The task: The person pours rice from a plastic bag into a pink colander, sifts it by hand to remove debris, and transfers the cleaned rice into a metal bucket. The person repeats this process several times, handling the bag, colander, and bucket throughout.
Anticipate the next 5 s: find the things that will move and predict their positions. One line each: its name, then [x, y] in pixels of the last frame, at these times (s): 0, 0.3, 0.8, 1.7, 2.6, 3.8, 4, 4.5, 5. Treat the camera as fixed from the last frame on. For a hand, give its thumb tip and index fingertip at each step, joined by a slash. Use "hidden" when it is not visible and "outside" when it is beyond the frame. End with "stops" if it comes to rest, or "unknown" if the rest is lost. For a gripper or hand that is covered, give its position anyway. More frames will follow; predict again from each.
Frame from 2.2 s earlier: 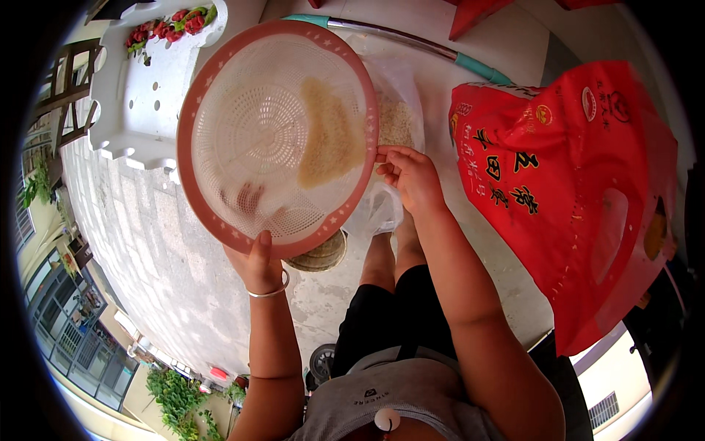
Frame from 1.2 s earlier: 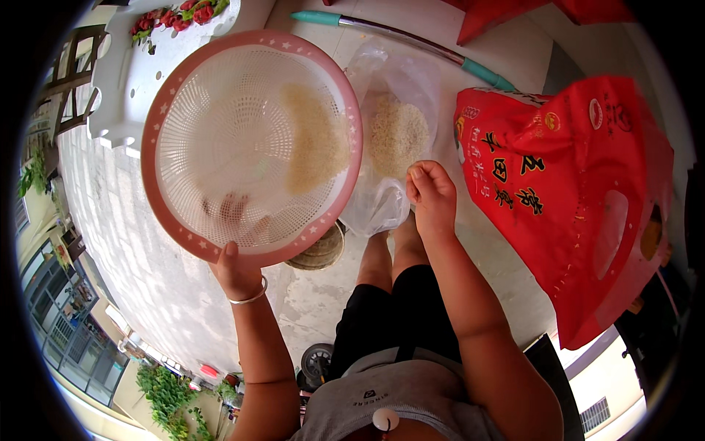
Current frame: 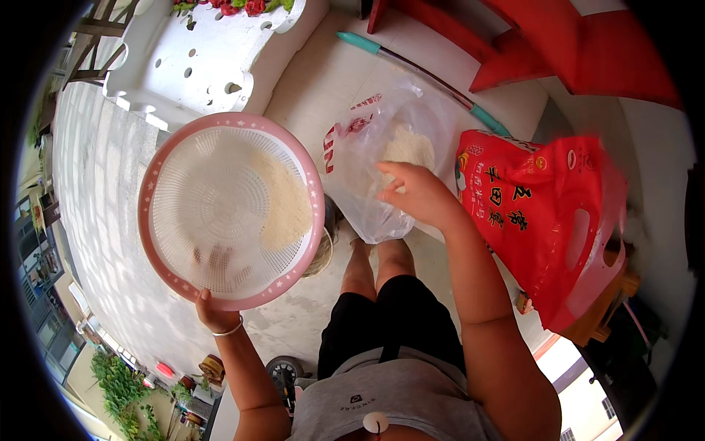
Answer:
pink and white colander: [231, 209] [235, 225] [239, 199] [267, 220] [247, 237] [243, 238] [240, 239] [234, 249] [233, 243]
clear plastic bag with rice: [388, 152] [387, 165] [392, 158] [392, 165] [396, 157] [383, 168] [372, 162] [346, 112] [377, 132]
left hand: [205, 293]/[201, 256] [211, 305]/[205, 268] [213, 277]/[215, 250] [240, 292]/[245, 262] [230, 306]/[233, 276] [232, 303]/[229, 276] [229, 305]/[227, 278] [225, 318]/[221, 289] [211, 334]/[211, 292]
right hand: [384, 190]/[384, 163] [376, 95]/[371, 91] [389, 160]/[379, 161] [422, 150]/[418, 148] [381, 164]/[382, 171] [379, 133]/[367, 133] [356, 97]/[343, 100] [318, 93]/[325, 73] [393, 181]/[387, 178]

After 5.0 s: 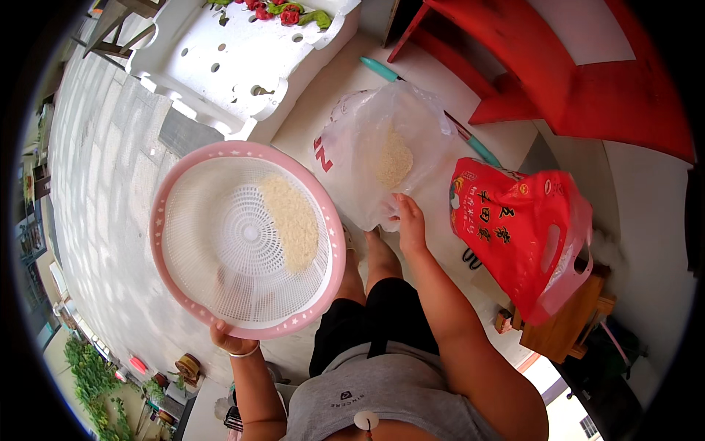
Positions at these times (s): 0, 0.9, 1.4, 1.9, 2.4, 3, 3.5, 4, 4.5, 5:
pink and white colander: [248, 238] [380, 232] [311, 180] [334, 156] [353, 160] [363, 163] [361, 165] [365, 167] stops
clear plastic bag with rice: [383, 152] [400, 140] [383, 145] [398, 154] [433, 156] stops
left hand: [219, 324]/[220, 283] [327, 265]/[334, 238] [280, 224]/[267, 198] [326, 208]/[275, 173] [351, 215]/[296, 173] [362, 226]/[305, 182] [361, 230]/[306, 184] [366, 232]/[311, 186] [363, 239]/[308, 189] [369, 237]/[309, 191]
right hand: [395, 197]/[389, 194] [354, 249]/[356, 234] [384, 185]/[380, 192] [395, 205]/[395, 207] [353, 188]/[346, 173] [350, 181]/[347, 164] [359, 171]/[356, 154] [359, 178]/[356, 161] [369, 165]/[365, 151] [391, 166]/[391, 151]

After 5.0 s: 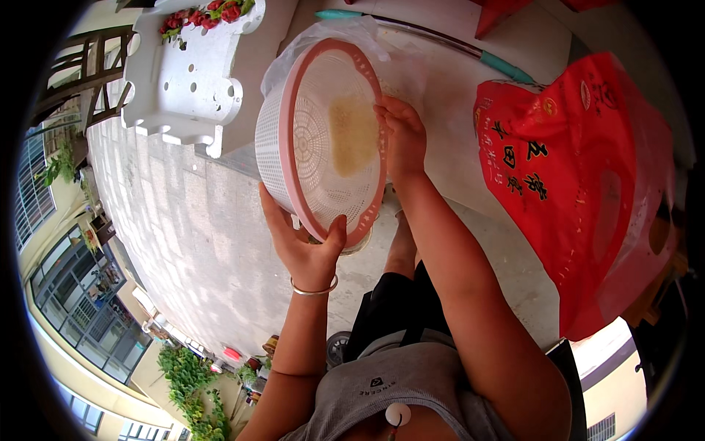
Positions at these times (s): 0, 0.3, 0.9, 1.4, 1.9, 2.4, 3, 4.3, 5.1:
right hand: [386, 117]/[381, 98] [362, 127]/[359, 122] [352, 129]/[353, 120] [352, 127]/[354, 123] [378, 122]/[370, 118] [377, 131]/[363, 114] [391, 123]/[364, 118] [386, 152]/[371, 123] [409, 185]/[391, 176]

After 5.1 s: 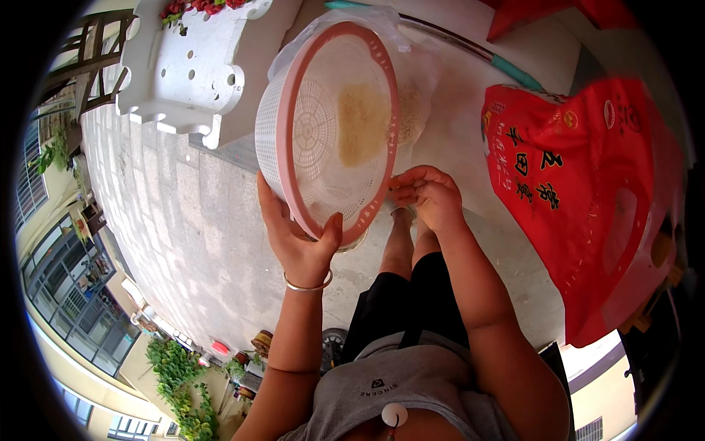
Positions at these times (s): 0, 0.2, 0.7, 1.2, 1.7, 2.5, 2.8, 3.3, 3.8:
pink and white colander: [327, 132] [331, 125] [335, 117] [330, 117] [297, 125] [153, 211] [149, 233] [222, 269] [342, 237]
clear plastic bag with rice: [409, 94] [409, 94] [409, 94] [409, 94] [409, 94] [337, 80] [334, 77] [351, 74] [298, 55]
left hand: [339, 218]/[263, 170] [338, 215]/[264, 166] [347, 211]/[263, 166] [335, 204]/[253, 168] [326, 214]/[238, 180] [212, 280]/[188, 237] [205, 286]/[187, 249] [235, 314]/[235, 285] [312, 273]/[321, 244]
right hand: [413, 186]/[396, 175] [368, 241]/[353, 224] [378, 212]/[377, 205] [378, 195]/[379, 194] [390, 178]/[390, 173] [365, 165]/[354, 155] [364, 171]/[350, 157] [410, 99]/[412, 112] [354, 87]/[357, 81]

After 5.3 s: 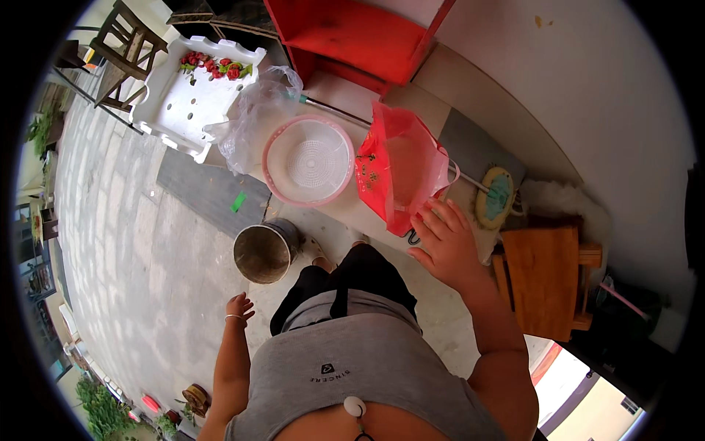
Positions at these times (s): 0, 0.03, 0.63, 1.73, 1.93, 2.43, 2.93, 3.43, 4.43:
red rice bag: [399, 168] [399, 168] [405, 167] [404, 169] [408, 169] [406, 166] [404, 172] [411, 184] [411, 184]
black smartphone: hidden hidden hidden hidden hidden hidden hidden [217, 300] [304, 328]
left hand: [244, 292]/[245, 294] [246, 294]/[247, 296] [295, 279]/[293, 282] [324, 242]/[318, 239] [289, 344]/[290, 342] [296, 353]/[298, 350] [257, 368]/[256, 364] [202, 334]/[204, 319] [241, 327]/[327, 323]
right hand: [416, 248]/[416, 220] [413, 249]/[412, 220] [448, 187]/[461, 179] [454, 164]/[462, 174] [458, 166]/[465, 177] [458, 162]/[462, 175] [472, 188]/[470, 199] [335, 290]/[321, 264] [334, 352]/[276, 299]

